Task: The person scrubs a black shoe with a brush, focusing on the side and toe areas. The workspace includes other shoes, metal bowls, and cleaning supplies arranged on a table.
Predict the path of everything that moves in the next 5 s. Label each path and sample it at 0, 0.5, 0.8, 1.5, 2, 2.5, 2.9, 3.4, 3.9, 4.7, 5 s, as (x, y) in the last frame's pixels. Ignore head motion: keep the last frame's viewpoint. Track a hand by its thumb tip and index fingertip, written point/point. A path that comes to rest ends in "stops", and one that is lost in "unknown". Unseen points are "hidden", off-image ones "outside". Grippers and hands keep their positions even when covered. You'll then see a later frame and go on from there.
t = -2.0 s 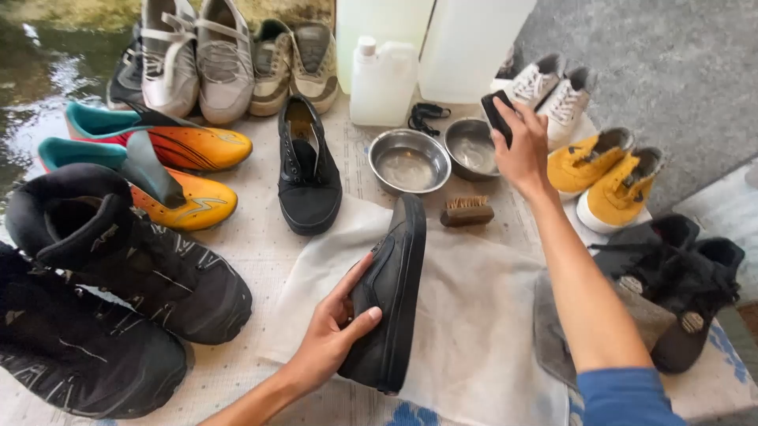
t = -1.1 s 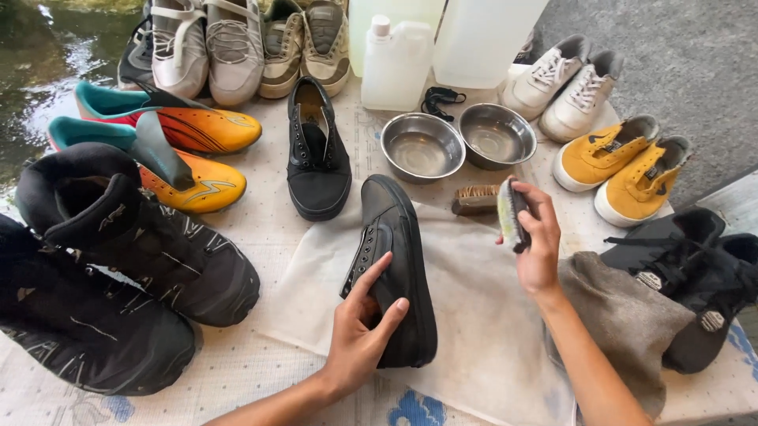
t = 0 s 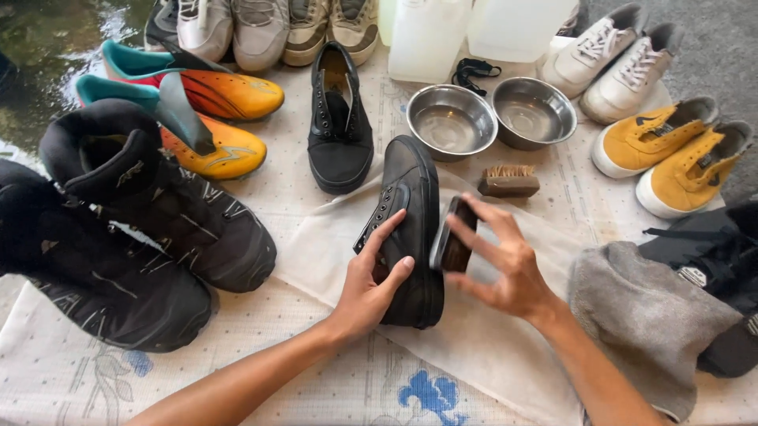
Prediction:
dark brush with white bristles: (454, 235) (445, 265) (441, 251) (445, 253) (456, 216) (454, 233) (454, 237) (448, 255) (443, 269) (453, 248) (453, 257)
right hand: (445, 279)/(447, 220) (434, 316)/(429, 250) (430, 299)/(435, 234) (438, 301)/(437, 239) (443, 255)/(457, 200) (437, 277)/(447, 216) (439, 284)/(447, 222) (433, 301)/(435, 237) (435, 324)/(427, 256) (435, 294)/(443, 231) (433, 302)/(444, 240)

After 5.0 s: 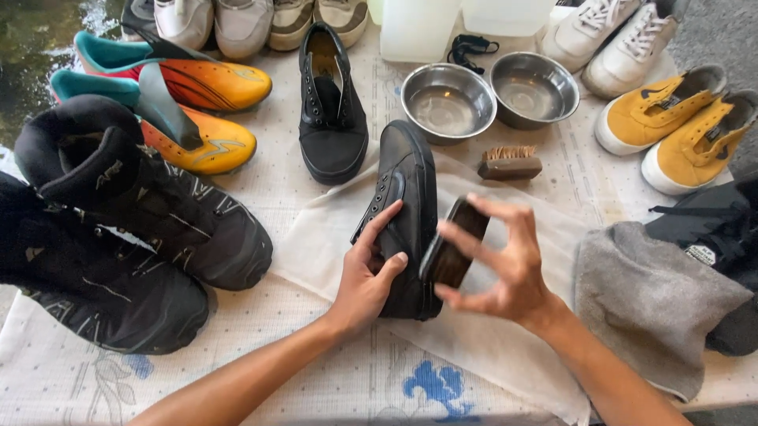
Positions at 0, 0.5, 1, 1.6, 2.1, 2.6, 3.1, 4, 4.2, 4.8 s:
black low-top sneaker: (404, 219) (404, 219) (406, 220) (403, 216) (404, 213) (404, 212) (417, 194) (457, 202) (455, 205) (461, 212)
dark brush with white bristles: (454, 246) (448, 270) (450, 304) (440, 312) (456, 302) (457, 309) (494, 233) (534, 212) (520, 219) (514, 244)
left hand: (399, 252)/(393, 201) (401, 252)/(393, 202) (401, 257)/(401, 205) (398, 252)/(389, 204) (399, 251)/(389, 204) (398, 234)/(391, 190) (420, 252)/(419, 209) (450, 140)/(489, 132) (443, 154)/(484, 150) (451, 162)/(488, 163)
right hand: (435, 293)/(444, 229) (439, 329)/(431, 263) (447, 350)/(440, 301) (422, 328)/(426, 327) (444, 325)/(440, 313) (443, 317)/(442, 330) (463, 278)/(504, 212) (496, 273)/(536, 190) (495, 272)/(538, 186) (474, 308)/(516, 218)

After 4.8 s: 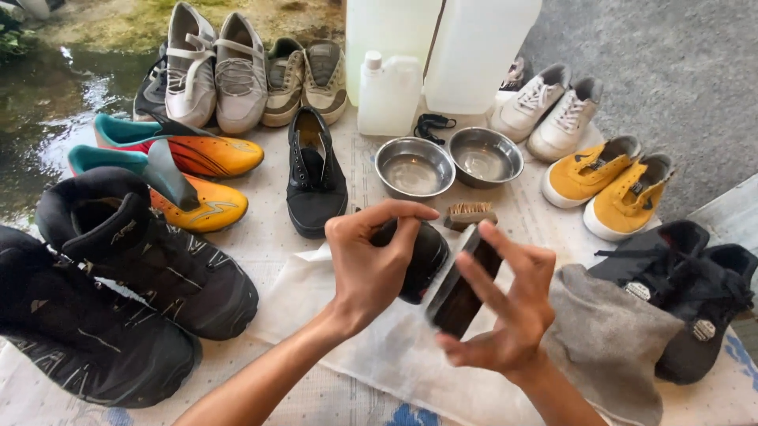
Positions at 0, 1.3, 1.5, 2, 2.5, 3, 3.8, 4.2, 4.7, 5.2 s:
dark brush with white bristles: (463, 280) (476, 243) (470, 256) (460, 266) (476, 239) (484, 236) (473, 251) (456, 275) (465, 267) (478, 255)
left hand: (409, 216)/(437, 216) (432, 198)/(422, 231) (425, 197)/(416, 232) (439, 210)/(432, 204) (416, 210)/(424, 181) (416, 211)/(431, 189) (411, 210)/(426, 187) (409, 214)/(424, 192) (410, 216)/(430, 198) (411, 215)/(432, 199)
right hand: (436, 338)/(462, 258) (450, 277)/(471, 213) (436, 294)/(462, 226) (430, 308)/(452, 237) (452, 265)/(472, 207) (445, 256)/(475, 206) (444, 278)/(473, 221) (430, 323)/(456, 250) (440, 307)/(462, 242) (447, 283)/(476, 226)

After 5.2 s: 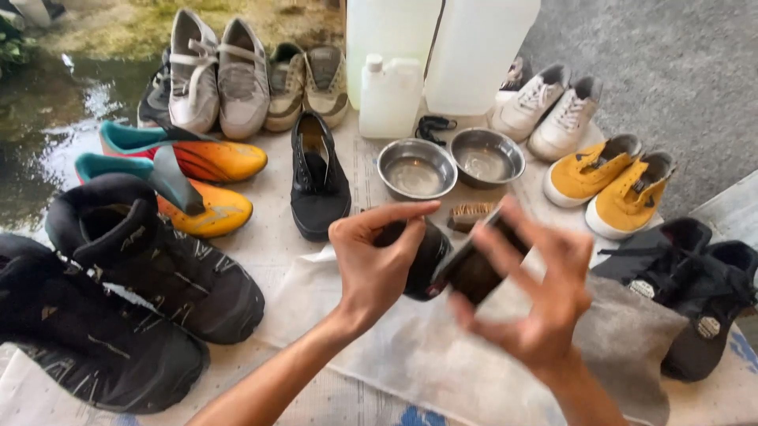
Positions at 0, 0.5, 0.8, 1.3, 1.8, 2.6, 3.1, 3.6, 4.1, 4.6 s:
black low-top sneaker: (424, 256) (424, 257) (425, 258) (425, 256) (427, 256) (426, 256) (428, 254) (423, 254) (391, 279) (368, 286)
dark brush with white bristles: (482, 259) (486, 240) (481, 255) (495, 251) (470, 291) (466, 297) (494, 270) (473, 255) (444, 288) (418, 326)
left hand: (415, 220)/(436, 205) (415, 221)/(435, 206) (417, 221)/(435, 208) (416, 223)/(437, 213) (419, 224)/(440, 218) (412, 223)/(434, 217) (416, 224)/(439, 221) (415, 221)/(435, 218) (381, 286)/(400, 282) (368, 345)/(378, 309)
right hand: (451, 288)/(479, 231) (458, 270)/(483, 215) (454, 281)/(480, 222) (450, 278)/(490, 227) (434, 319)/(466, 263) (424, 328)/(465, 272) (446, 300)/(492, 249) (455, 289)/(472, 228) (454, 327)/(434, 263) (416, 368)/(405, 314)

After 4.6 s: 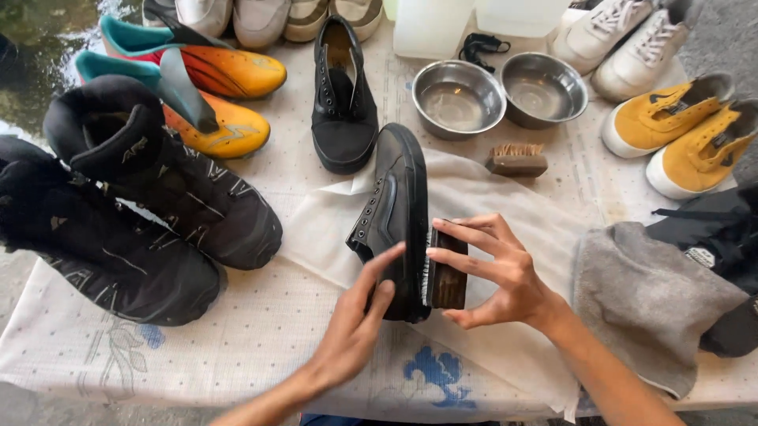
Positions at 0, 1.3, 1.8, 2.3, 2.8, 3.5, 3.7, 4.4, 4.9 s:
black low-top sneaker: (394, 220) (400, 203) (398, 203) (399, 205) (398, 206) (413, 232) (434, 241) (470, 225) (473, 228)
dark brush with white bristles: (445, 267) (440, 246) (434, 259) (439, 228) (437, 253) (454, 261) (473, 272) (490, 280) (507, 248)
left hand: (390, 282)/(403, 246) (386, 239)/(397, 198) (378, 239)/(396, 195) (376, 243)/(397, 197) (392, 246)/(399, 195) (407, 276)/(424, 230) (419, 283)/(440, 253) (464, 264)/(481, 202) (455, 272)/(477, 193)
right hand: (438, 310)/(433, 254) (430, 289)/(428, 227) (430, 313)/(414, 250) (425, 275)/(429, 214) (431, 303)/(422, 245) (444, 312)/(441, 254) (464, 326)/(463, 259) (479, 334)/(477, 269) (484, 291)/(499, 230)

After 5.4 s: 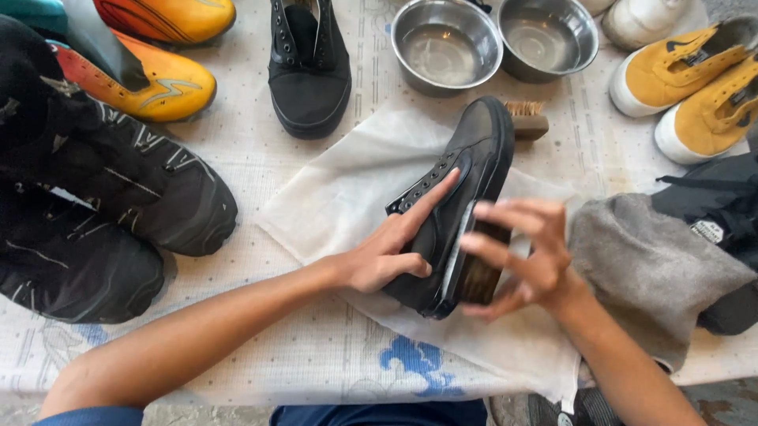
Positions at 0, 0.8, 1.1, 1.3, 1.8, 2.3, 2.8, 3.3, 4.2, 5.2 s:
dark brush with white bristles: (477, 257) (500, 214) (477, 255) (463, 291) (484, 268) (448, 302) (485, 242) (481, 239) (493, 211) (481, 231)
left hand: (427, 267)/(458, 166) (427, 271)/(456, 174) (424, 277)/(458, 178) (423, 268)/(455, 169) (421, 265)/(455, 167) (417, 265)/(458, 169) (409, 251)/(461, 168) (423, 247)/(452, 158) (435, 261)/(443, 153) (437, 261)/(448, 154)
right hand: (462, 307)/(465, 241) (469, 260)/(495, 194) (463, 308)/(466, 246) (448, 340)/(445, 294) (461, 318)/(468, 264) (426, 354)/(429, 294) (458, 285)/(479, 217) (464, 291)/(469, 226) (465, 260)/(485, 195) (458, 271)/(468, 212)

